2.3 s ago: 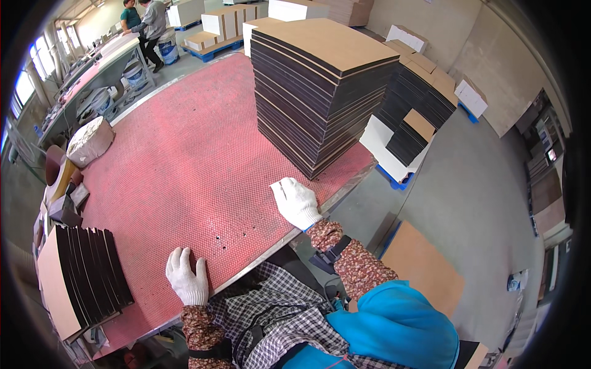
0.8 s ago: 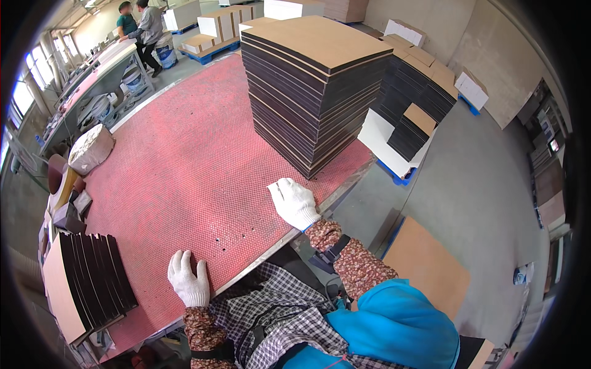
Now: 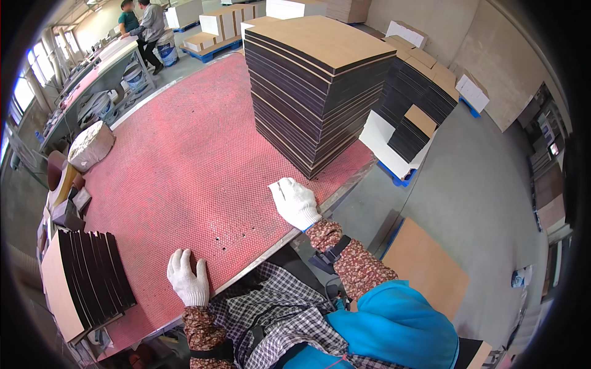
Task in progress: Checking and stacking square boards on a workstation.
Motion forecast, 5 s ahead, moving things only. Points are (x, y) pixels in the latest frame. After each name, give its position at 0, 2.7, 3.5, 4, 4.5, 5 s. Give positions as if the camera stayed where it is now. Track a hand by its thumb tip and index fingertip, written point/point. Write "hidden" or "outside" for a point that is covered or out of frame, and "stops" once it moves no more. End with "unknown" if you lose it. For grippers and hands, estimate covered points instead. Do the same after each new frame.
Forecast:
small white sanding pad: (273, 188) (273, 188) (387, 117) (395, 69) (395, 83) (412, 96)
small stack of square boards: (319, 50) (319, 50) (319, 50) (326, 51) (323, 56) (308, 78)
square tan board: (319, 41) (319, 41) (319, 41) (323, 43) (321, 43) (306, 67)
left hand: (200, 264)/(185, 252) (198, 263)/(184, 252) (197, 220)/(188, 213) (306, 53)/(289, 77) (299, 56)/(288, 68) (270, 101)/(262, 107)
right hand: (273, 188)/(280, 188) (274, 189)/(277, 189) (392, 112)/(379, 110) (398, 52)/(388, 49) (409, 65)/(397, 65) (416, 87)/(405, 91)

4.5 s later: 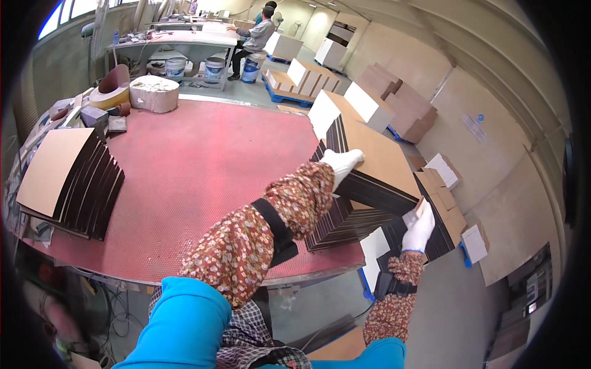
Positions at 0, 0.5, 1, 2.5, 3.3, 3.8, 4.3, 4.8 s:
small white sanding pad: (413, 214) (419, 229) (313, 241) (261, 233) (256, 192) (265, 232) (256, 185) (261, 246)
small stack of square boards: (374, 168) (358, 181) (250, 204) (233, 221) stops
square tan board: (379, 158) (361, 173) (249, 197) (220, 215) stops
left hand: (360, 160)/(346, 163) (330, 183)/(317, 181) (202, 215)/(210, 210) (200, 238)/(190, 212) (203, 234)/(191, 210) unknown
right hand: (430, 205)/(421, 202) (425, 224)/(416, 223) (303, 248)/(307, 233) (258, 235)/(265, 235) (255, 194)/(262, 195) (263, 233)/(272, 234) (254, 188)/(260, 188) (263, 254)/(263, 245)

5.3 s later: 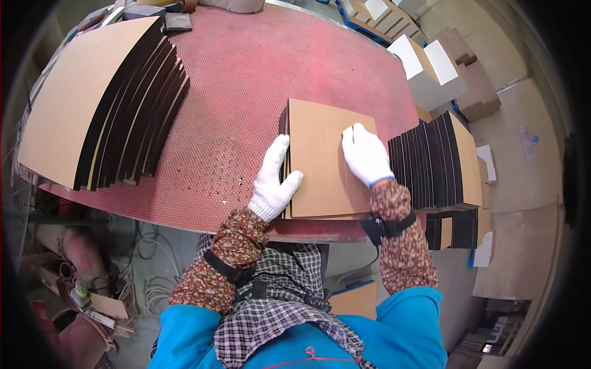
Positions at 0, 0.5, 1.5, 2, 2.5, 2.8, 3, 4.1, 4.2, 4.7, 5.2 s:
small white sanding pad: (348, 132) (351, 168) (334, 117) (340, 191) (373, 193) (357, 216) (355, 218) (103, 174) (163, 174) (368, 206) (360, 201)
square tan board: (331, 159) (331, 159) (331, 159) (331, 159) (335, 162) (321, 166) (317, 153) (69, 92) stops
left hand: (297, 175)/(282, 139) (298, 172)/(283, 136) (303, 174)/(287, 139) (300, 169)/(284, 135) (290, 181)/(273, 158) (261, 172)/(253, 152) (245, 169)/(235, 136) (22, 136)/(22, 127) (19, 151)/(15, 143) (287, 164)/(268, 136) (292, 171)/(279, 140)
right hand: (347, 132)/(353, 136) (351, 173)/(354, 171) (332, 116)/(338, 119) (339, 199)/(342, 195) (371, 195)/(372, 199) (360, 209)/(353, 213) (361, 210)/(350, 210) (108, 184)/(116, 151) (167, 188)/(168, 171) (366, 212)/(368, 198) (359, 207)/(363, 202)

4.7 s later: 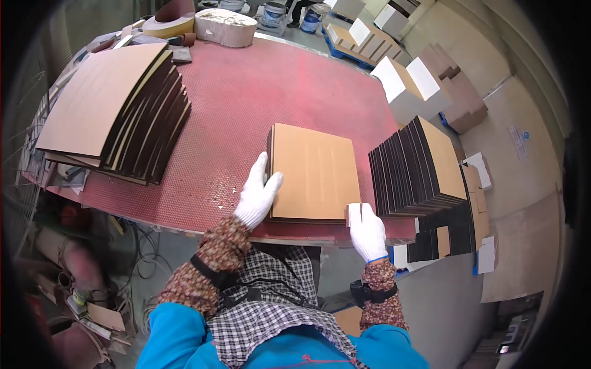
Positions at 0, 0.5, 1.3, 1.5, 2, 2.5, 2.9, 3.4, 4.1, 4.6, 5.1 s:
small white sanding pad: (354, 212) (346, 207) (340, 151) (342, 190) (333, 199) (329, 143) (332, 210) (318, 171) (319, 190) (357, 211) (353, 231)
left hand: (277, 176)/(260, 154) (281, 184)/(269, 158) (283, 184)/(271, 158) (281, 184)/(268, 157) (285, 184)/(273, 158) (285, 185)/(274, 158) (285, 183)/(274, 157) (286, 186)/(274, 159) (286, 182)/(275, 157) (281, 196)/(271, 175) (269, 189)/(258, 169)
right hand: (353, 218)/(353, 205) (344, 212)/(348, 208) (337, 158)/(343, 156) (340, 192)/(345, 194) (330, 199)/(338, 202) (328, 146)/(333, 149) (327, 212)/(335, 213) (317, 171)/(323, 176) (320, 195)/(324, 195) (358, 211)/(359, 212) (357, 223)/(347, 226)

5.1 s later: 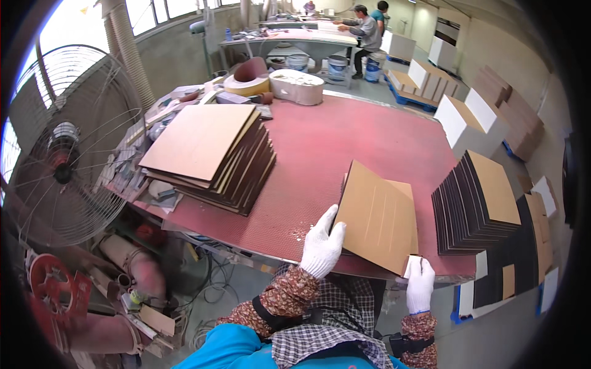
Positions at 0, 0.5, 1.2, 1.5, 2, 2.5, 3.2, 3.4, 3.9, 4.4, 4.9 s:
small white sanding pad: (412, 266) (281, 219) (220, 189) (344, 227) (403, 246) (401, 238) (399, 198) (401, 227) (392, 237) (388, 190) (387, 249)
square tan board: (377, 218) (225, 161) (199, 137) stops
left hand: (338, 224)/(331, 209) (148, 176)/(160, 171) (138, 152)/(143, 150) (237, 229)/(234, 207) (350, 220)/(338, 202) (346, 225)/(339, 205) (347, 223)/(339, 203) stops
right hand: (415, 258)/(407, 261) (285, 219)/(283, 205) (225, 194)/(230, 188) (344, 238)/(341, 227) (403, 248)/(407, 249) (400, 240)/(405, 241) (398, 200)/(403, 202) (400, 230)/(404, 231) (389, 238)/(396, 241) (388, 191)/(393, 194) (386, 246)/(392, 251)

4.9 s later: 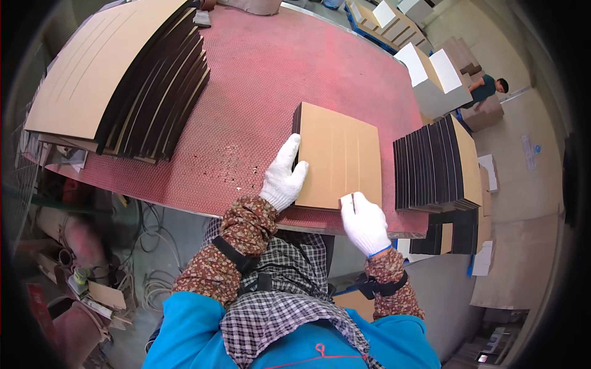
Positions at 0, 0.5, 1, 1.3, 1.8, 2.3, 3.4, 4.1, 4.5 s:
small white sanding pad: (346, 200) (338, 145) (338, 140) (336, 203) (372, 201) (368, 214) (106, 134) (351, 199) (359, 200)
square tan board: (339, 158) (339, 158) (339, 158) (339, 158) (337, 161) (329, 151) (101, 55) stops
left hand: (303, 163)/(295, 138) (304, 165)/(295, 139) (305, 163)/(296, 138) (304, 160)/(295, 136) (296, 183)/(285, 165) (283, 171)/(266, 143) (34, 101)/(45, 93) (277, 170)/(274, 141) (300, 160)/(289, 132)
right hand: (346, 197)/(351, 203) (338, 146)/(342, 150) (335, 143)/(341, 145) (336, 208)/(341, 208) (375, 199)/(375, 203) (375, 204)/(363, 208) (107, 140)/(117, 89) (349, 206)/(352, 194) (359, 206)/(362, 199)

